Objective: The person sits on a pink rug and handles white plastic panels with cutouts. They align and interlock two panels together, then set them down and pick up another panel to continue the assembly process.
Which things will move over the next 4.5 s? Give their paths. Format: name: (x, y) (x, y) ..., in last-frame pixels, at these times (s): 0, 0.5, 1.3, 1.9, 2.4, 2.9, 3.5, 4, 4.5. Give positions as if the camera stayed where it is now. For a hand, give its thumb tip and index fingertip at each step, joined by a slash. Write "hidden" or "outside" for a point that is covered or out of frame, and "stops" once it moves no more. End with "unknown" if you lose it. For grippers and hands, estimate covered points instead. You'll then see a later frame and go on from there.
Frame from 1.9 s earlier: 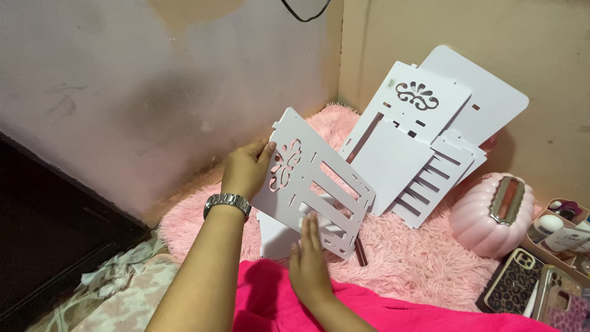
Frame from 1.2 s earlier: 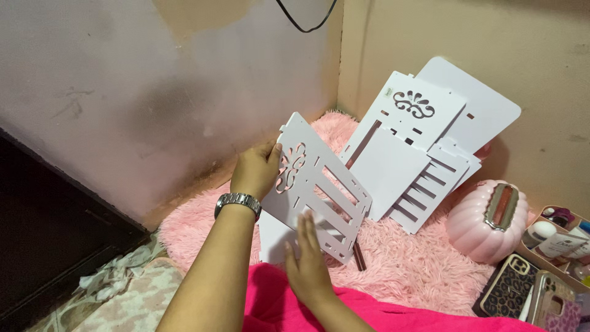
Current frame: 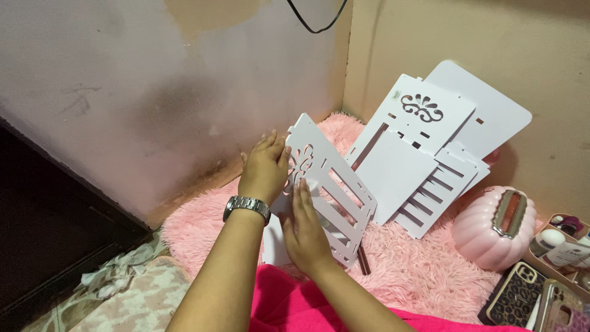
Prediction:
small white wipe: (305, 184) (329, 209) (301, 191) (309, 173) (341, 199) (305, 183) (317, 188) (288, 206) (295, 196)
left hand: (288, 150)/(285, 140) (278, 160)/(278, 143) stops
right hand: (287, 218)/(297, 185) (313, 220)/(328, 202) (288, 211)/(299, 188) (310, 192)/(310, 168) (339, 204)/(340, 193) (306, 187)/(307, 179) (316, 191)/(315, 184) (289, 218)/(285, 208) (296, 205)/(295, 197)

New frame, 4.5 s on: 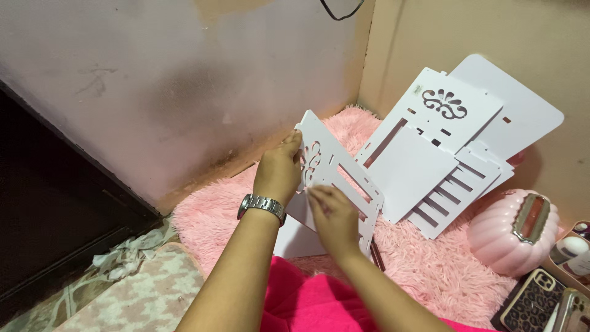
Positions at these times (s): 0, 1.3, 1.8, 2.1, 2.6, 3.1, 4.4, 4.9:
small white wipe: (310, 189) (370, 183) (349, 163) (323, 148) (337, 177) (359, 201) (328, 193) (347, 214)
right hand: (311, 198)/(310, 189) (372, 193)/(372, 179) (353, 171)/(349, 158) (329, 164)/(324, 148) (340, 200)/(334, 180) (363, 216)/(357, 200) (333, 217)/(324, 198) (352, 231)/(345, 213)

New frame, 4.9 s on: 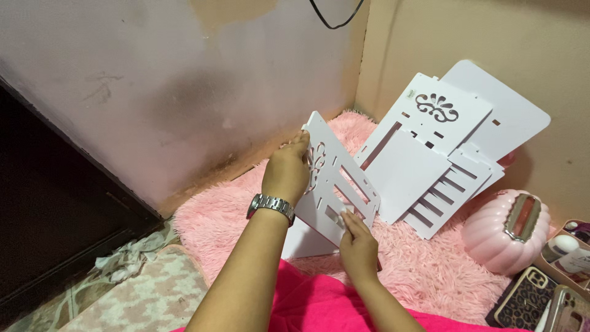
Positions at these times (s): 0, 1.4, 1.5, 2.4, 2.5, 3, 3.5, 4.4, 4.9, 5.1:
white panel with floral cutout and slots: (333, 185) (336, 187) (337, 187) (337, 188) (336, 188) (337, 185) (338, 185) (334, 183) (321, 184) (321, 185)
small white wipe: (344, 213) (321, 204) (326, 208) (329, 214) (324, 205) (321, 168) (314, 178) (314, 154) (305, 170) (295, 174)
left hand: (301, 151)/(309, 134) (305, 152)/(311, 133) (304, 152)/(311, 133) (304, 152)/(311, 131) (304, 152)/(312, 132) (308, 154)/(312, 134) (308, 136)/(310, 149) (284, 123)/(312, 136) (259, 129)/(296, 143) (253, 133)/(293, 143)
right hand: (348, 229)/(342, 212) (323, 231)/(317, 210) (327, 236)/(322, 216) (329, 241)/(326, 218) (323, 236)/(319, 208) (323, 192)/(317, 168) (322, 200)/(316, 176) (315, 164)/(314, 146) (308, 188)/(304, 172) (300, 191)/(293, 174)

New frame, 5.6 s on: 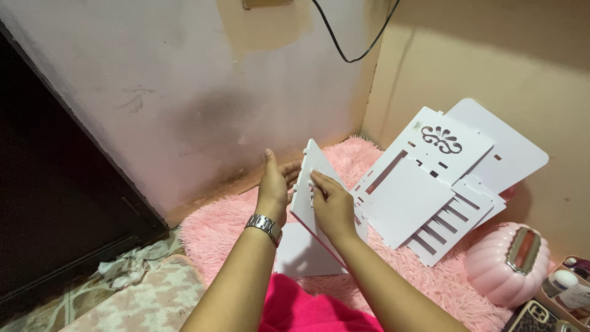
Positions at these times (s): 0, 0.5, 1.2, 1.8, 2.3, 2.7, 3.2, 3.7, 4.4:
small white wipe: (313, 179) (311, 193) (313, 168) (304, 196) (308, 160) (322, 148) (316, 145) (324, 155) (336, 171)
left hand: (267, 151)/(301, 165) (264, 150)/(302, 163) (264, 154)/(301, 162) (266, 155)/(301, 162) (279, 156)/(308, 163) (280, 157)/(304, 165) stops
right hand: (317, 186)/(312, 172) (312, 210)/(308, 194) (315, 176)/(312, 163) (311, 205)/(305, 192) (315, 172)/(311, 160) (326, 158)/(322, 147) (323, 153)/(320, 144) (332, 166)/(329, 155) (342, 178)/(339, 170)

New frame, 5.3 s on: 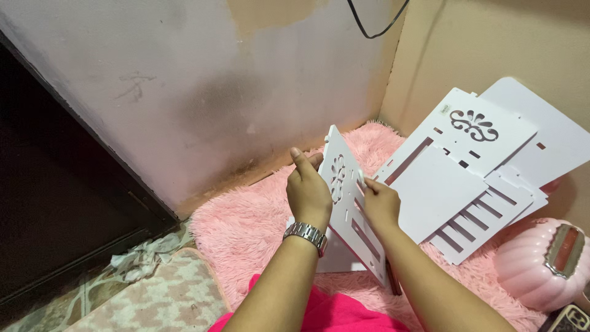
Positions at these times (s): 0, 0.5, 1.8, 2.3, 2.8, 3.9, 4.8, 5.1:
small white wipe: (362, 179) (358, 172) (353, 172) (341, 170) (368, 208) (350, 204) (334, 196) (335, 208)
right hand: (370, 189)/(363, 179) (365, 180)/(361, 172) (361, 181)/(357, 173) (348, 185)/(340, 173) (373, 221)/(369, 211) (357, 219)/(352, 204) (339, 220)/(332, 200) (338, 230)/(332, 212)

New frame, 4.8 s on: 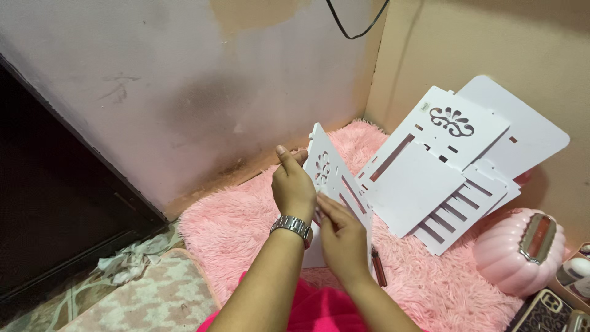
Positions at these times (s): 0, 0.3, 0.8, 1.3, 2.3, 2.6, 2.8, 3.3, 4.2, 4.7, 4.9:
small white wipe: (318, 193) (319, 204) (344, 231) (329, 208) (313, 168) (319, 189) (314, 168) (323, 139) (322, 189) (324, 164) (327, 161)
right hand: (323, 215)/(317, 197) (322, 225)/(317, 208) (349, 250)/(346, 231) (328, 236)/(326, 209) (320, 197)/(312, 172) (318, 218)/(305, 189) (317, 197)/(313, 171) (330, 162)/(322, 136) (328, 224)/(317, 193) (334, 190)/(328, 163) (335, 183)/(328, 158)

